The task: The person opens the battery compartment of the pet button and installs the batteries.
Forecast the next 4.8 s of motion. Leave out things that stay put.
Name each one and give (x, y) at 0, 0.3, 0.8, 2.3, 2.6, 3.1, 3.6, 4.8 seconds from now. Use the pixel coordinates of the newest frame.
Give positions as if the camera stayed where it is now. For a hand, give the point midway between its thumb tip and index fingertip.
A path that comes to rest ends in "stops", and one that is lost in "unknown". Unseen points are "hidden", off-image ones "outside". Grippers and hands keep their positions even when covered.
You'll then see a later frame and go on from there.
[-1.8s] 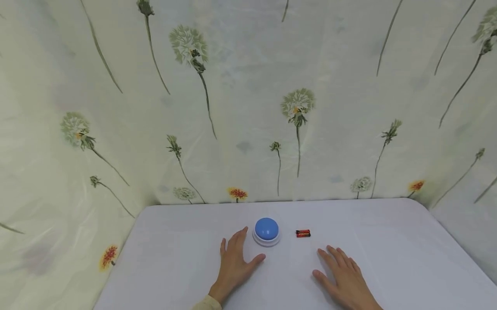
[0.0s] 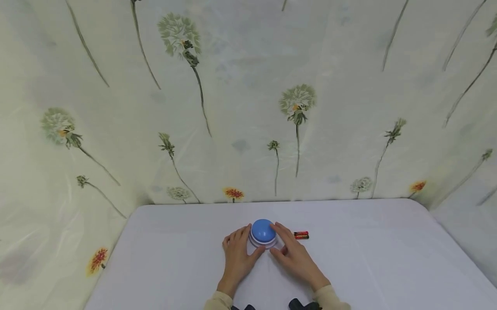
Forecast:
blue and white pet button: (263, 233) (263, 234) (265, 235) (263, 235) (262, 233) (263, 241) stops
left hand: (267, 232) (266, 232) (265, 234) (267, 233) (266, 233) (266, 233) (274, 241) (274, 241)
right hand: (280, 234) (276, 233) (276, 232) (286, 226) (282, 232) stops

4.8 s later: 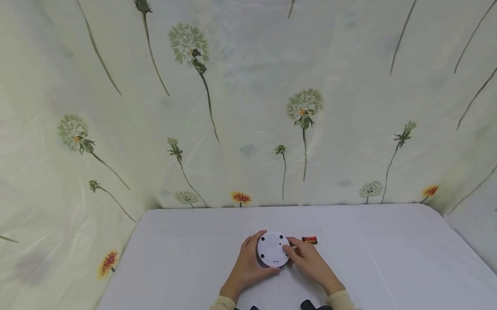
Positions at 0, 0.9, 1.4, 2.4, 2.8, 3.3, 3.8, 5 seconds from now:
right hand: (289, 240) (289, 241) (284, 249) (284, 252) (284, 250) (284, 250) (284, 250) (288, 249)

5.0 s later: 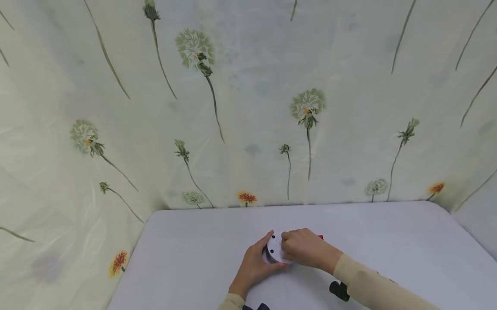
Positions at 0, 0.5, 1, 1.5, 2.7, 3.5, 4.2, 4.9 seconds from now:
white battery cover: (279, 253) (279, 253) (278, 254) (278, 253) (280, 251) (282, 260) (293, 265) (306, 277)
right hand: (294, 247) (294, 249) (293, 252) (291, 254) (293, 254) (295, 262) (306, 268) (320, 278)

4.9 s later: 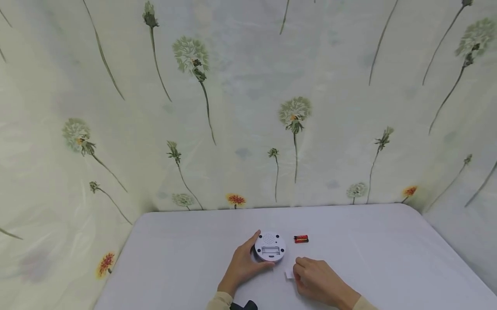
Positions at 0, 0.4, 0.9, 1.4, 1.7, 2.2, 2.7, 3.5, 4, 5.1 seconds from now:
red and black battery: (301, 241) (301, 241) (301, 241) (301, 241) (301, 241) (301, 241) (300, 242) (303, 245) (304, 244) (282, 245)
right hand: (305, 274) (308, 280) (308, 281) (306, 278) (310, 255) (309, 238) (308, 239) (311, 244) (312, 241) (289, 243)

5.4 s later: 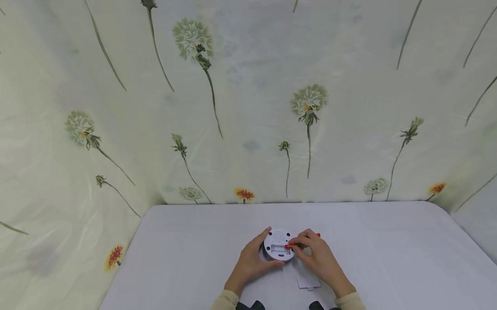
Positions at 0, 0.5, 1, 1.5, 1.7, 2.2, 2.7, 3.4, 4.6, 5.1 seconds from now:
red and black battery: (292, 246) (291, 248) (288, 249) (285, 249) (284, 249) (282, 248) stops

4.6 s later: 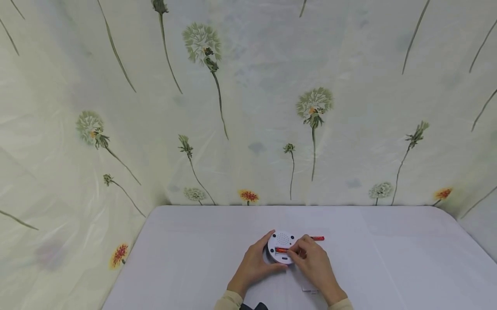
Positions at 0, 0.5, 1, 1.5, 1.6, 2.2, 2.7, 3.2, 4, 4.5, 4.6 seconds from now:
red and black battery: (318, 239) (318, 239) (318, 239) (315, 242) (313, 245) (313, 245) (316, 239) (309, 242) (295, 250) (290, 253) (290, 253)
right hand: (297, 249) (307, 239) (322, 232) (319, 240) (318, 241) (318, 244) (319, 235) (315, 235) (304, 244) (300, 247) (300, 247)

